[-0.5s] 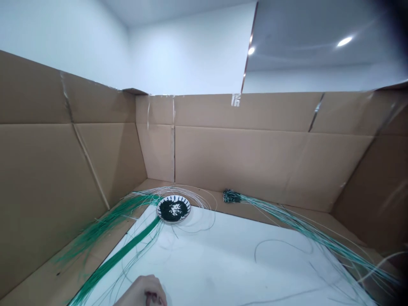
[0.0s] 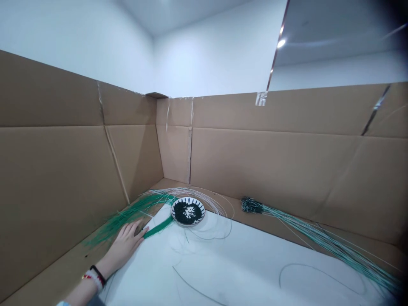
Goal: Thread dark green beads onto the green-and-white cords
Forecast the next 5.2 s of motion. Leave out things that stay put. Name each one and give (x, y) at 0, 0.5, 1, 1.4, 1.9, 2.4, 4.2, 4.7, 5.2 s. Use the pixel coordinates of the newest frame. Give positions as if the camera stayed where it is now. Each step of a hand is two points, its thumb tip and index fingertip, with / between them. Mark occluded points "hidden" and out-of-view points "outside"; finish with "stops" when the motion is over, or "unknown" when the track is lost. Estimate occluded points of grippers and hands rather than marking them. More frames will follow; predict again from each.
striped dish of dark green beads: (188, 212) (188, 212) (188, 212) (188, 212) (188, 209) (195, 203) (212, 205) stops
narrow bundle of green cords: (152, 232) (152, 232) (152, 232) (152, 232) (152, 232) (160, 216) (176, 213) stops
left hand: (142, 237)/(148, 229) (146, 233)/(149, 222) (153, 245)/(161, 233) (196, 240)/(200, 233) (169, 239)/(174, 239) (158, 228)/(162, 228) (188, 229)/(187, 226) (194, 211)/(192, 206) (190, 190)/(190, 190)

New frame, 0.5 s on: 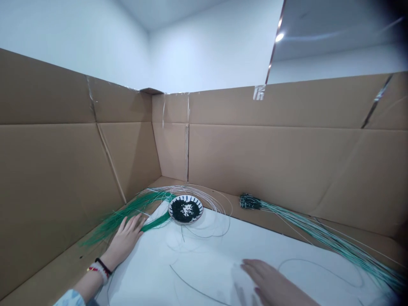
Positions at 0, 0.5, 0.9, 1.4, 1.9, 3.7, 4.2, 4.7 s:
striped dish of dark green beads: (186, 209) (186, 209) (186, 209) (185, 207) (192, 201) (210, 202) stops
narrow bundle of green cords: (150, 226) (150, 226) (150, 226) (150, 226) (153, 215) (170, 212) stops
left hand: (143, 231)/(147, 220) (150, 244)/(159, 231) (194, 237)/(198, 230) (166, 237)/(171, 237) (155, 227)/(159, 227) (186, 226)/(185, 223) (191, 208)/(190, 204) (188, 188)/(188, 187)
right hand: (263, 284)/(242, 268) (195, 236)/(196, 232) (202, 238)/(203, 240) (192, 227)/(194, 229) (197, 206)/(197, 207) (217, 205)/(217, 206) stops

